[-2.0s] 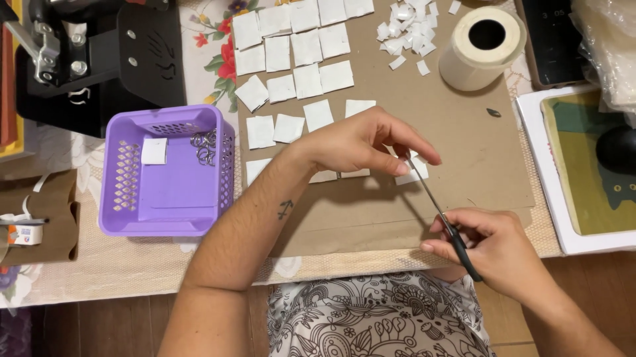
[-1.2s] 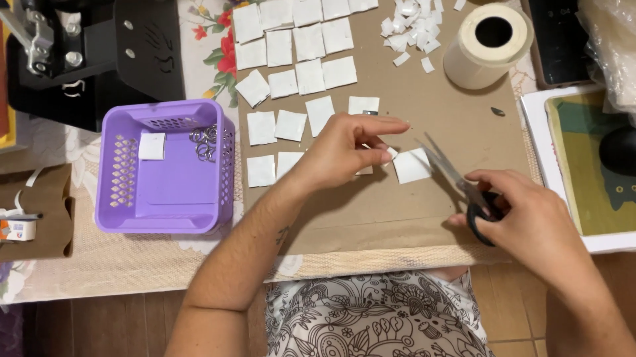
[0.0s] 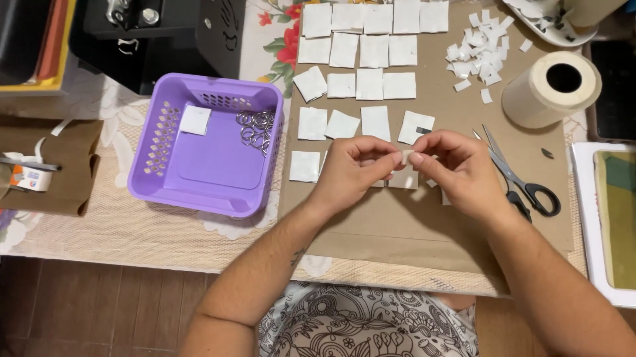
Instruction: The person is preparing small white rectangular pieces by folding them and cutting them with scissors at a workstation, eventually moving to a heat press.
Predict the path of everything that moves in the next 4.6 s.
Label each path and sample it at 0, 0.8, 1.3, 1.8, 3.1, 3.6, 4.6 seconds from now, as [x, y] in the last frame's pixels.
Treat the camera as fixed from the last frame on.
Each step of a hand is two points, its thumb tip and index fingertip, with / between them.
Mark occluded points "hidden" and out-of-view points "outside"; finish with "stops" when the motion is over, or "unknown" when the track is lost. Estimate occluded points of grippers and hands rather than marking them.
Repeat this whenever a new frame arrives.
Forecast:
small piece of white tape: [406, 157] [406, 167] [404, 168] [405, 164] [402, 163] [400, 161] [393, 155]
left hand: [402, 158]/[403, 152] [399, 169]/[409, 162] [398, 160]/[408, 166] [399, 158]/[407, 168] [472, 43]/[469, 52] [494, 29]/[503, 36] [182, 138]/[191, 140]
right hand: [410, 160]/[411, 155] [406, 177]/[408, 160] [406, 172]/[407, 162] [407, 168]/[411, 153] [415, 165]/[413, 168] [411, 164]/[408, 165] [405, 162]/[403, 166]

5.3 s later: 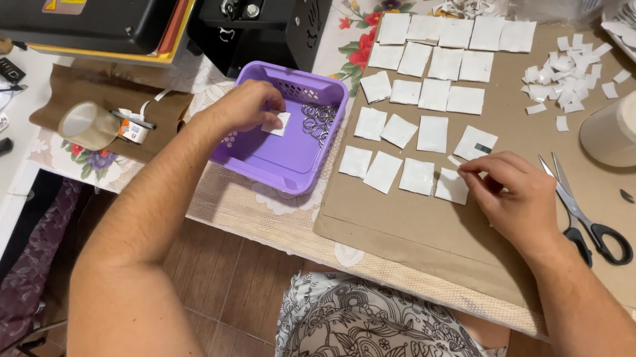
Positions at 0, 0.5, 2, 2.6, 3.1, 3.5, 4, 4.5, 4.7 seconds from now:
white square piece: [277, 123] [270, 135] [419, 183] [470, 163] [464, 152] [457, 162] [460, 167] [460, 162] [469, 160]
small piece of white tape: [454, 161] [454, 160] [451, 142] [551, 116] [524, 120] [474, 170] [470, 173] hidden hidden
left hand: [280, 127]/[279, 115] [272, 141]/[274, 127] [430, 198]/[471, 113] [487, 158]/[483, 149] [475, 152]/[474, 135] [466, 160]/[467, 146] [466, 166]/[471, 151] [470, 164]/[470, 148] [479, 163]/[482, 148]
right hand: [464, 171]/[462, 173] [465, 170]/[463, 172] [433, 199]/[455, 153] [492, 172]/[550, 135] [492, 160]/[533, 130] [477, 179]/[486, 176] [473, 178]/[488, 176] [475, 168]/[525, 139] [487, 162]/[501, 166]

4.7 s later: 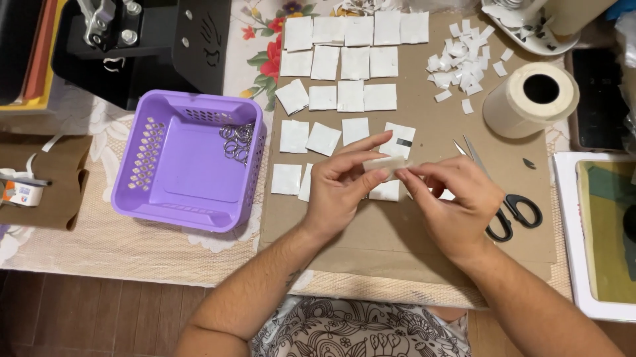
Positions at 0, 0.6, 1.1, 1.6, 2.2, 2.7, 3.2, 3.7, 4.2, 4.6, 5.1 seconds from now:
white square piece: [385, 165] [389, 175] [391, 170] [376, 164] [394, 180] [388, 187] [390, 191] [389, 190] [393, 202] [391, 198] [389, 181]
small piece of white tape: [415, 195] [415, 195] [415, 195] [415, 195] [408, 188] [401, 183] [401, 188] [396, 184] [398, 191] [402, 189] hidden
left hand: [390, 171]/[390, 155] [394, 184]/[395, 166] [395, 182]/[391, 160] [380, 169]/[365, 141] [396, 185]/[398, 177] [393, 182]/[402, 179] [394, 189]/[401, 190] [391, 189]/[399, 184] [398, 191]/[402, 188] [394, 188]/[398, 185] [392, 179]/[397, 175]
right hand: [400, 166]/[411, 168] [403, 175]/[401, 179] [391, 178]/[392, 189] [451, 146]/[453, 142] [414, 193]/[415, 195] [406, 189]/[398, 174] [407, 190]/[416, 169] [405, 182]/[402, 184] [416, 184]/[405, 196] [419, 181]/[412, 194] [420, 166]/[429, 134]

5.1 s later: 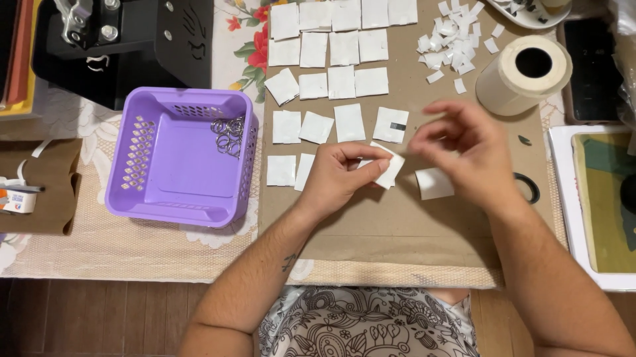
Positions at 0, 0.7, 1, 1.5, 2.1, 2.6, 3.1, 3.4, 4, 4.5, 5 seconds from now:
white square piece: [384, 165] [387, 166] [383, 164] [379, 159] [378, 167] [376, 166] [376, 159] [378, 158] [381, 162] [371, 151] [360, 177]
left hand: [387, 162]/[392, 158] [387, 170]/[388, 150] [384, 166]/[384, 147] [381, 162]/[380, 141] [382, 167]/[386, 146] [385, 170]/[388, 148] [378, 163]/[375, 133] [379, 164]/[380, 131] [383, 164]/[392, 132] [370, 153]/[380, 142] [356, 190]/[351, 165]
right hand: [414, 147]/[422, 114] [510, 25]/[504, 16] [421, 92]/[426, 87] [390, 153]/[396, 149] [387, 162]/[393, 158] [385, 164]/[393, 157] [390, 150]/[392, 143] [392, 155]/[392, 147] [395, 159]/[393, 159] [421, 137]/[417, 133] [376, 183]/[379, 163]

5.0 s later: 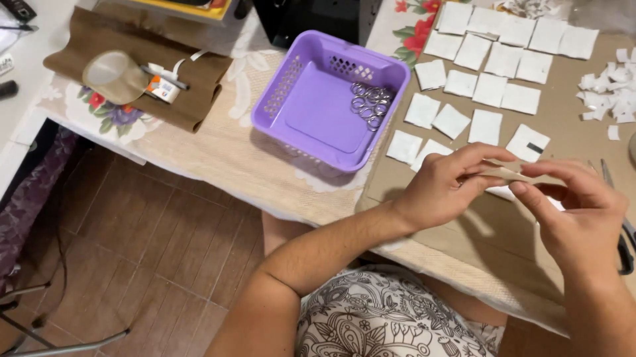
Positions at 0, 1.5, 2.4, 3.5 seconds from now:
white square piece: [505, 174] [59, 86] hidden outside
left hand: [500, 183]/[511, 157] [63, 95]/[74, 57] outside outside
right hand: [515, 185]/[527, 168] [49, 96]/[69, 84] [44, 34]/[48, 23] outside

